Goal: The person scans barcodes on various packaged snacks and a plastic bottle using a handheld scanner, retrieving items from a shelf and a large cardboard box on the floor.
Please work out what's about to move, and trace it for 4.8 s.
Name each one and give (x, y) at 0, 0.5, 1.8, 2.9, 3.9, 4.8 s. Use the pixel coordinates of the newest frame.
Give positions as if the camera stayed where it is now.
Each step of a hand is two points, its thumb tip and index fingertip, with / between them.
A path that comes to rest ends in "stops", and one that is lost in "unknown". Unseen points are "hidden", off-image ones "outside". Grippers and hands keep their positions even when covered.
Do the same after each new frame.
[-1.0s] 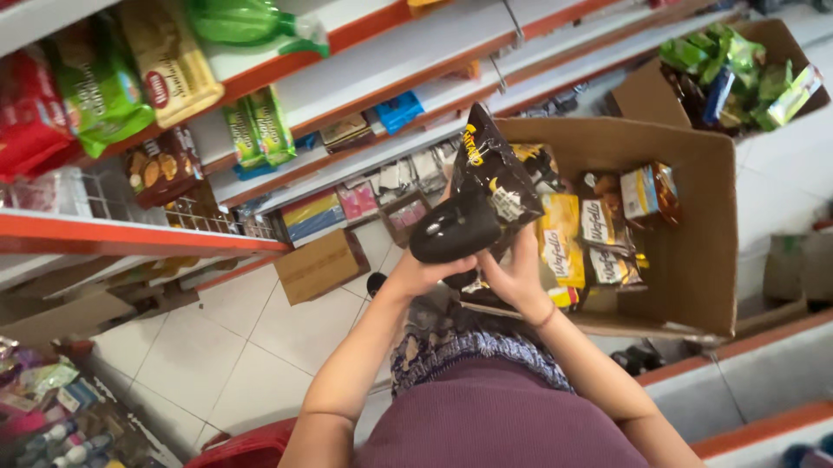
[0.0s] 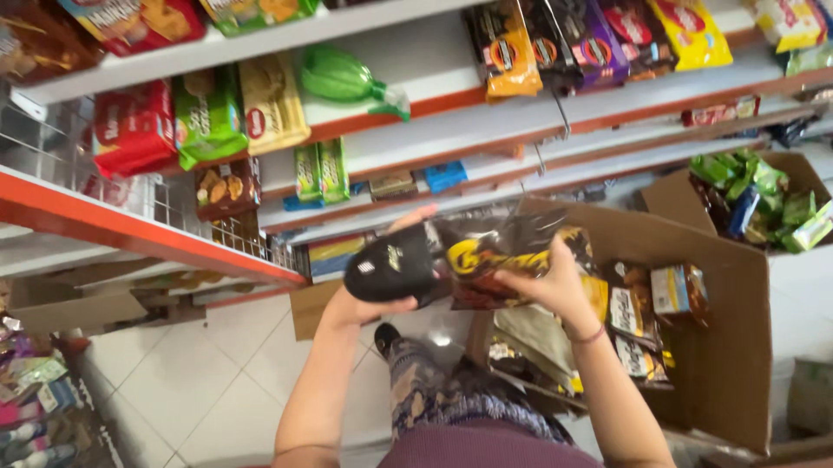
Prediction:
black handheld barcode scanner: (394, 265) (389, 244) outside outside outside outside
dark Chitato chip bag: (501, 257) (431, 268) outside outside outside hidden
left hand: (418, 306)/(428, 225) (395, 286)/(394, 221) outside outside outside outside
right hand: (502, 274)/(520, 233) (418, 291)/(428, 220) outside outside outside unknown

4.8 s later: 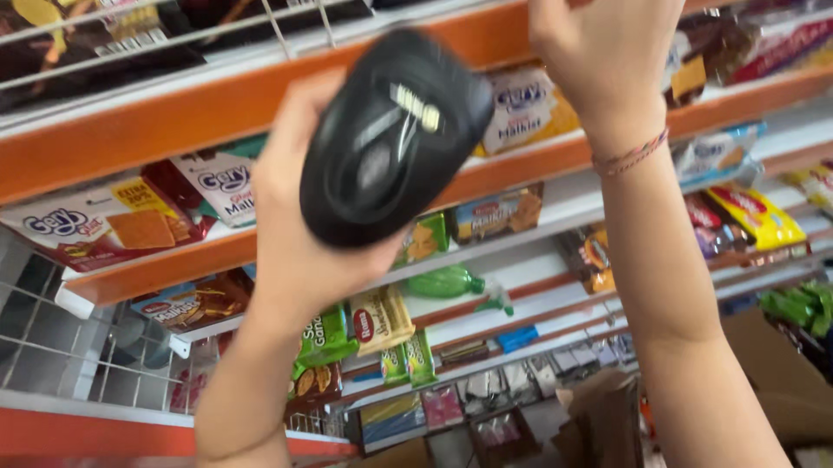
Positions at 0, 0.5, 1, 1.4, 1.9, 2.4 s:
black handheld barcode scanner: (391, 137) (468, 339) (614, 381) (639, 356) (633, 360) (654, 375)
orange, black and white snack bag: hidden (656, 370) (656, 370) (682, 375) (715, 354) (749, 388)
left hand: (419, 202)/(389, 114) (476, 374)/(474, 354) (618, 412)/(619, 397) (655, 378)/(644, 368) (650, 390)/(625, 354) (658, 410)/(658, 382)

